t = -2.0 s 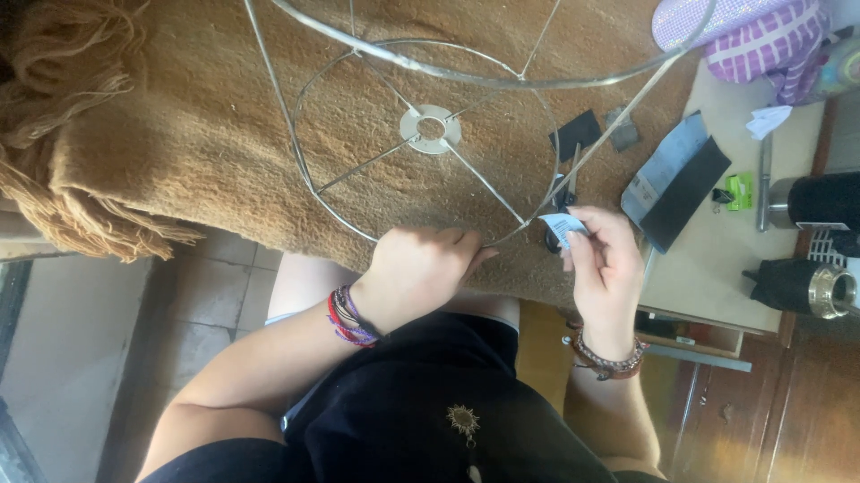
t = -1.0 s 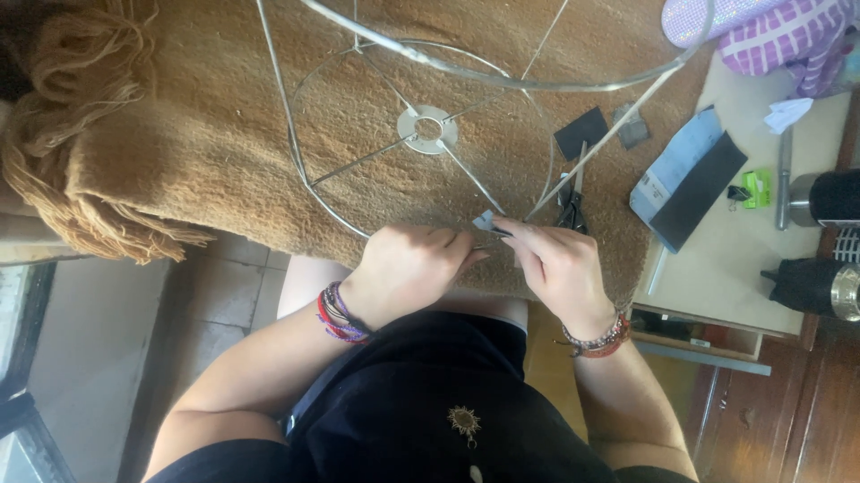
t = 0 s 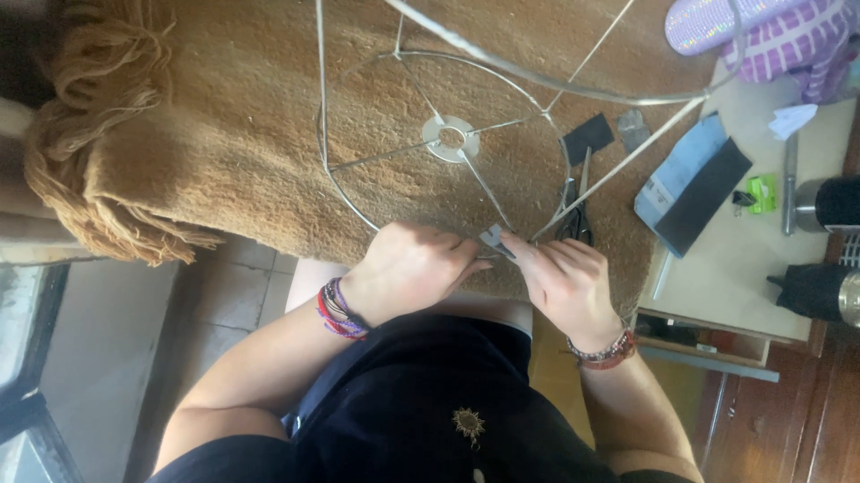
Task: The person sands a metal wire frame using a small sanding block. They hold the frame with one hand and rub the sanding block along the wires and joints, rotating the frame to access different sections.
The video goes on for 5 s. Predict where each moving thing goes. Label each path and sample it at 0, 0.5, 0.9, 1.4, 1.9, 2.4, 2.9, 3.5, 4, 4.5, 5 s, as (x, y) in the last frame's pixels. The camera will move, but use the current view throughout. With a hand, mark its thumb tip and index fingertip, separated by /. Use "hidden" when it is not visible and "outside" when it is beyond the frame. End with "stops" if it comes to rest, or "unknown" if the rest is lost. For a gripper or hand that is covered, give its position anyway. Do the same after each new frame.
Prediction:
metal wire lampshade frame: (473, 102) (465, 91) (432, 84) (399, 78) (386, 74) (348, 48) (369, 57) (380, 18) (398, 18) (461, 45) (469, 67)
small folded sandpaper piece: (494, 239) (505, 229) (573, 238) (490, 210) (496, 215) (483, 191) (481, 198) (634, 169) (618, 78) (674, 77) (693, 90)
left hand: (484, 262)/(462, 258) (479, 250)/(456, 249) (478, 240)/(453, 240) (468, 241)/(449, 247) (464, 241)/(436, 267) (427, 212)/(398, 261) (439, 222)/(401, 265) (373, 150)/(350, 197) (378, 136)/(357, 182) (352, 37)/(383, 79) (334, 27)/(378, 56)
right hand: (523, 249)/(503, 237) (522, 241)/(505, 227) (583, 243)/(561, 241) (504, 218)/(492, 206) (511, 218)/(487, 202) (503, 200)/(473, 169) (504, 214)/(475, 181) (649, 187)/(651, 151) (623, 96)/(633, 65) (676, 97)/(680, 59) (690, 118)/(701, 71)

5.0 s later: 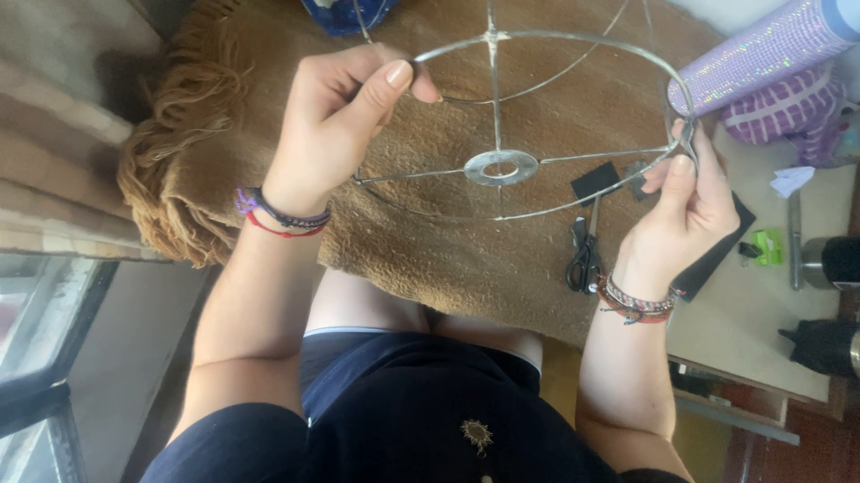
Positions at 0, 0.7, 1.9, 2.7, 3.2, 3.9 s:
metal wire lampshade frame: (500, 107) (501, 128) (476, 187) stops
small folded sandpaper piece: (687, 137) (581, 207) (456, 173) stops
left hand: (405, 69)/(431, 93) (442, 284)/(403, 268) (414, 195)/(416, 182) (401, 182)/(415, 187) stops
right hand: (685, 159)/(693, 122) (582, 217)/(575, 202) (460, 183)/(454, 170) (460, 186)/(448, 182) (458, 189)/(447, 187) (465, 174)/(452, 172)

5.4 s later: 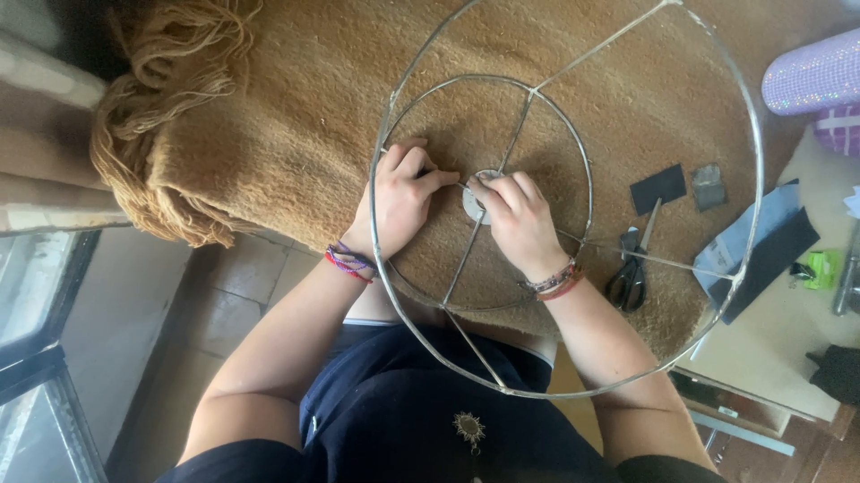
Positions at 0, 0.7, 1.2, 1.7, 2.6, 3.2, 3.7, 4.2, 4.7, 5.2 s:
metal wire lampshade frame: (524, 188) (524, 188) (528, 192) (539, 207) (644, 252) (605, 196) (601, 176) (612, 177) (616, 166) (584, 113)
small folded sandpaper piece: (474, 182) (468, 183) (547, 205) (616, 258) (646, 283) (528, 250) (557, 260) (590, 272) (703, 267) (624, 248)
left hand: (437, 176)/(454, 178) (436, 178)/(453, 180) (434, 179)/(449, 173) (395, 132)/(406, 107) outside (702, 195)/outside (556, 381)/(516, 332) (561, 375)/(522, 333) (565, 354)/(518, 333) (420, 128)/(394, 54)
right hand: (485, 190)/(471, 184) (486, 192)/(474, 183) (549, 205)/(540, 196) (622, 266)/(619, 255) (646, 296)/(650, 275) (528, 270)/(520, 256) (503, 297)/(491, 292) (593, 290)/(587, 285) (635, 303)/(765, 244) (628, 258)/(634, 237)

